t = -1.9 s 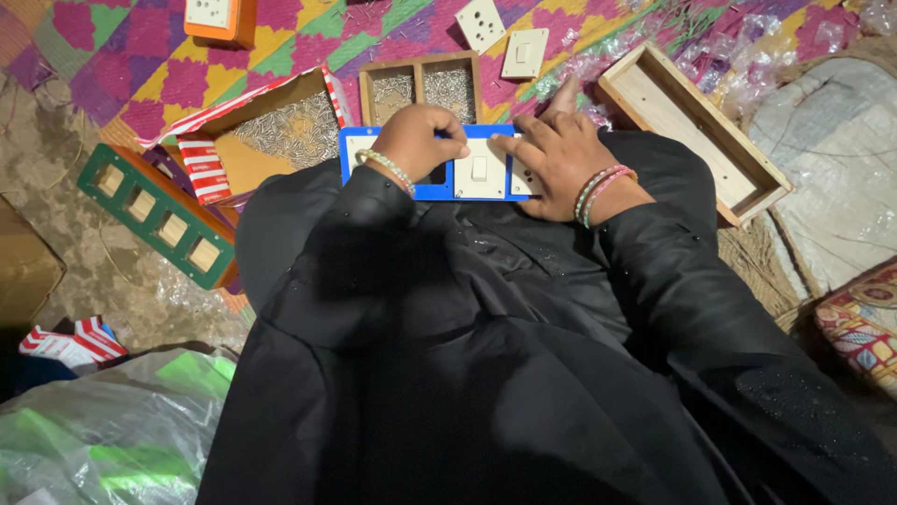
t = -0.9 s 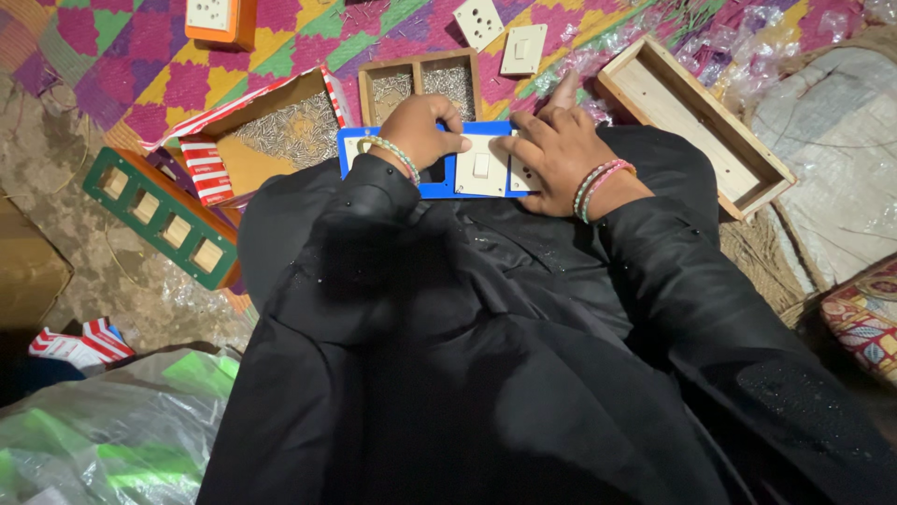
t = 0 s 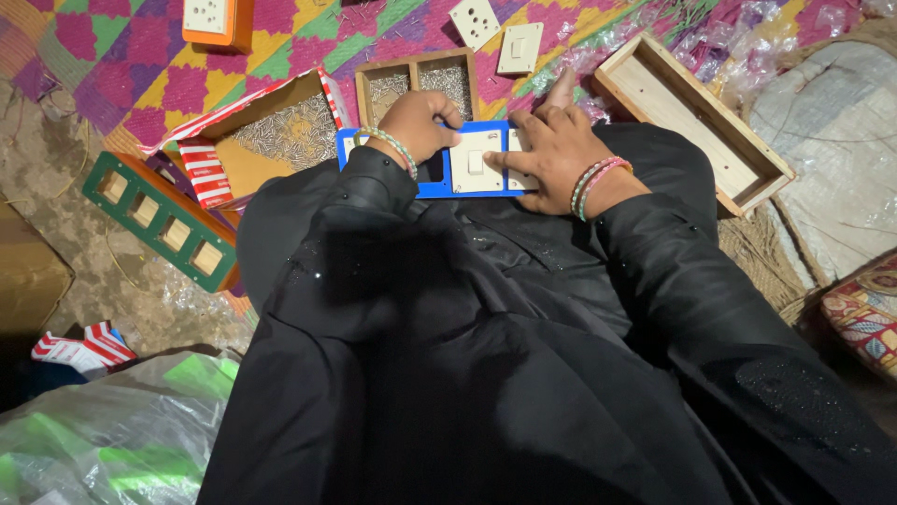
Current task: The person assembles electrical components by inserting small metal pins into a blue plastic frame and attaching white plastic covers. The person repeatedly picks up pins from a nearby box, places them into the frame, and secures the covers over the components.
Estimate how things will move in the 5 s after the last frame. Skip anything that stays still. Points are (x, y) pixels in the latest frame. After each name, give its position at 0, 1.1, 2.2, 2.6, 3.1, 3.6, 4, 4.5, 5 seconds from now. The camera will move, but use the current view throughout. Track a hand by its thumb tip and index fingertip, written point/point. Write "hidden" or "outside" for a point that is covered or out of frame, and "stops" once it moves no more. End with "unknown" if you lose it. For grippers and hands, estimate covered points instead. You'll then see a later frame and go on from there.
blue plastic frame with white switch and sockets: (439, 160) (441, 160) (445, 162) (444, 159) (455, 142) (486, 25) (490, 14) (545, 6) outside
left hand: (460, 142)/(455, 128) (500, 143)/(490, 118) (503, 142)/(502, 124) (477, 146)/(468, 97) (446, 188)/(429, 115) (389, 139)/(385, 141) (438, 158)/(432, 150) (459, 128)/(458, 120) (499, 95)/(500, 83)
right hand: (526, 201)/(489, 161) (527, 202)/(490, 163) (530, 205)/(492, 167) (531, 198)/(494, 157) (532, 186)/(515, 123) (518, 115)/(552, 38) (527, 98)/(554, 20) (538, 66)/outside (527, 62)/outside

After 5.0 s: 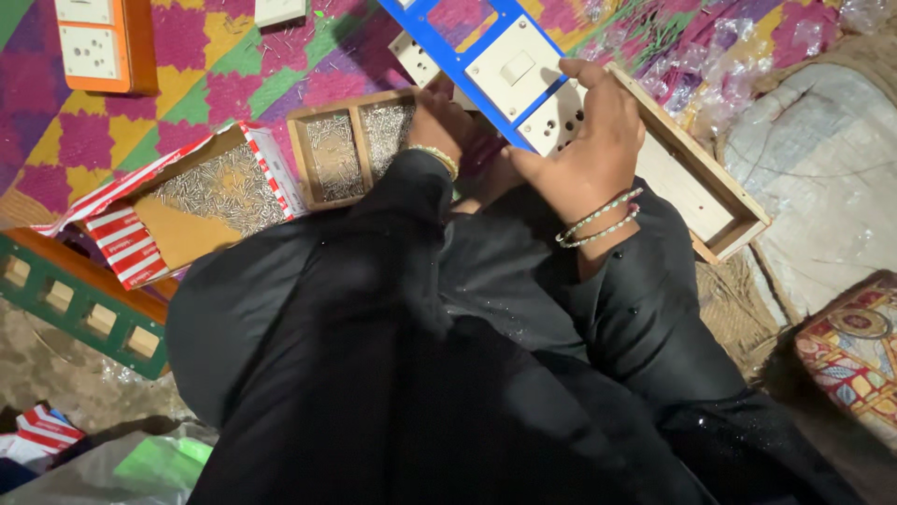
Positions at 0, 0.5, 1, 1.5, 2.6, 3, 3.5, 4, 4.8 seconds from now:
blue plastic frame with white switch and sockets: (485, 45) (472, 54) (466, 64) (471, 67) (413, 198) (414, 204) (418, 193) (409, 160) (409, 162)
left hand: (467, 126)/(467, 110) (498, 128)/(498, 98) (488, 120)/(490, 101) (454, 136)/(462, 126) (458, 221)/(456, 213) (452, 230)/(450, 222) (461, 249)/(459, 239) (435, 188)/(444, 183) (436, 200)/(440, 204)
right hand: (514, 142)/(566, 66) (509, 160)/(554, 79) (506, 165)/(544, 85) (517, 163)/(549, 83) (480, 259)/(470, 206) (479, 261)/(469, 207) (474, 244)/(487, 189) (452, 245)/(490, 182) (444, 254)/(420, 202)

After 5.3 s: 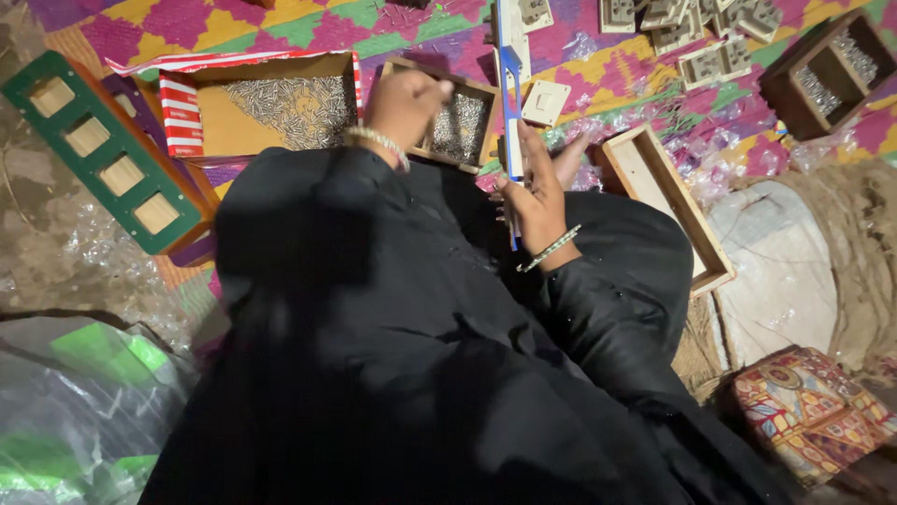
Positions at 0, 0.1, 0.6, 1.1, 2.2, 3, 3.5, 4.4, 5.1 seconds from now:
blue plastic frame with white switch and sockets: (509, 109) (508, 115) (517, 123) (512, 128) (522, 126) stops
left hand: (443, 91)/(436, 107) (432, 93)/(427, 102) (454, 137)/(450, 140) (458, 139)/(453, 141) (466, 140)/(462, 143) (512, 125)/(508, 121) (518, 129)/(516, 126) stops
right hand: (500, 180)/(521, 122) (504, 183)/(519, 128) (515, 179)/(524, 129) (520, 170)/(521, 125) (532, 170)/(529, 126) (532, 166)/(528, 122) (536, 169)/(528, 129) (536, 161)/(533, 121) (536, 161)/(532, 122)

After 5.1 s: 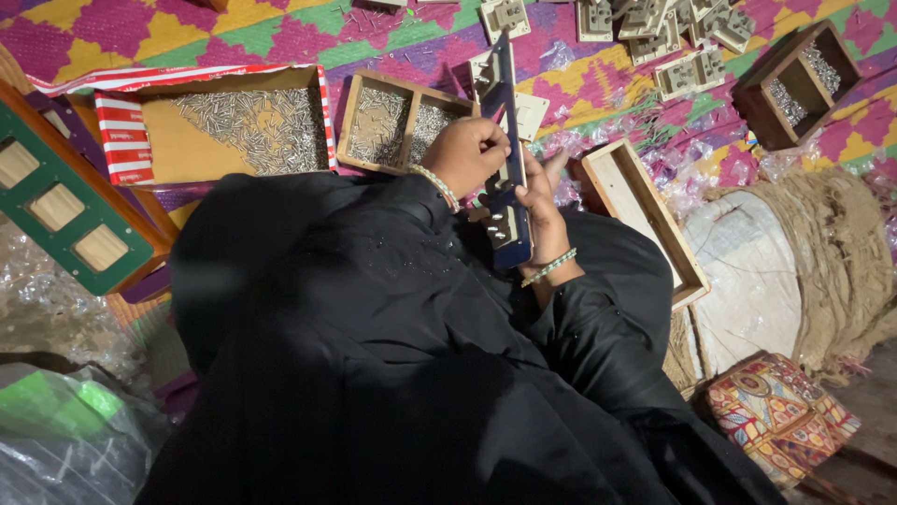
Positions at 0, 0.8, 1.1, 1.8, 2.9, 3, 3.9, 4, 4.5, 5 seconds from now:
left hand: (506, 150)/(501, 148) (447, 153)/(443, 156) (472, 138)/(468, 138) (502, 147)/(500, 143) (496, 146)/(499, 141) (494, 142)/(501, 144) (493, 143)/(503, 148) (494, 145)/(506, 151) (447, 157)/(442, 156) (451, 147)/(448, 147)

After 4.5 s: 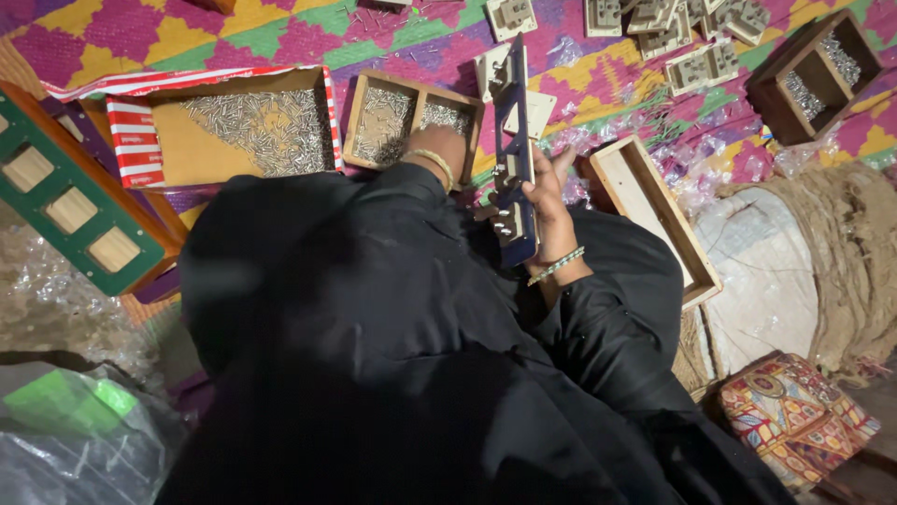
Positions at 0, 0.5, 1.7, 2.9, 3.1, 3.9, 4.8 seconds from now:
blue plastic frame with white switch and sockets: (514, 149) (514, 140) (524, 132) (537, 127) (537, 129) (532, 131) (508, 131)
left hand: (453, 151)/(448, 151) (457, 141)/(454, 141) (502, 143)/(497, 141) (506, 144)/(506, 129) (504, 135)/(504, 121) (502, 142)/(500, 130) (450, 173)/(444, 159)
right hand: (532, 185)/(520, 144) (536, 181)/(528, 137) (572, 179)/(523, 143) (583, 178)/(549, 131) (583, 175)/(545, 132) (576, 176)/(542, 133) (523, 199)/(519, 137)

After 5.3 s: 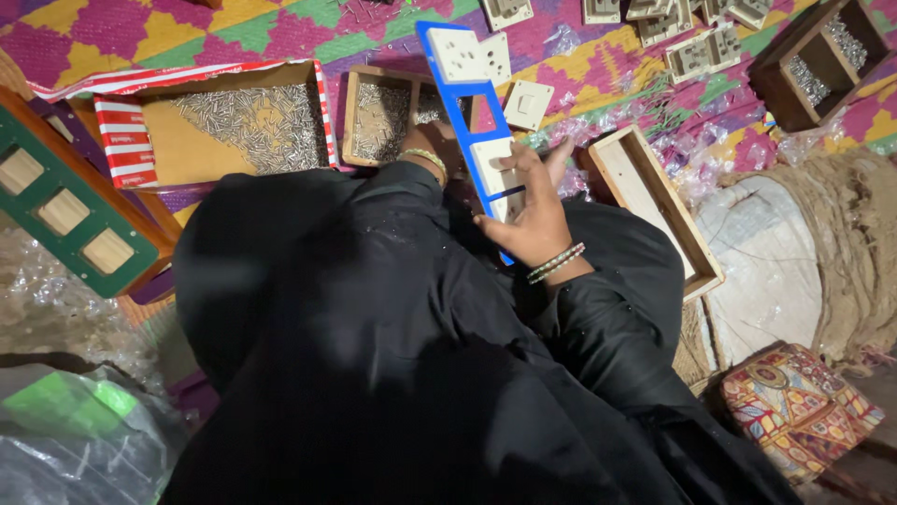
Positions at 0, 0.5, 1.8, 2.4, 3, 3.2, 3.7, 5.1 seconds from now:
blue plastic frame with white switch and sockets: (479, 137) (517, 129) (611, 100) (566, 110) (508, 138) (509, 138) (528, 130) (554, 122)
left hand: (441, 157)/(436, 154) (425, 132)/(421, 126) (512, 160)/(507, 159) (489, 112)/(494, 105) (510, 183)/(514, 183) (513, 185)/(518, 175) (508, 196)/(520, 185) (453, 193)/(448, 197)
right hand: (480, 220)/(507, 159) (499, 209)/(538, 148) (569, 176)/(623, 130) (541, 192)/(580, 138) (510, 217)/(529, 158) (510, 215)/(528, 158) (515, 202)/(542, 158) (527, 197)/(568, 153)

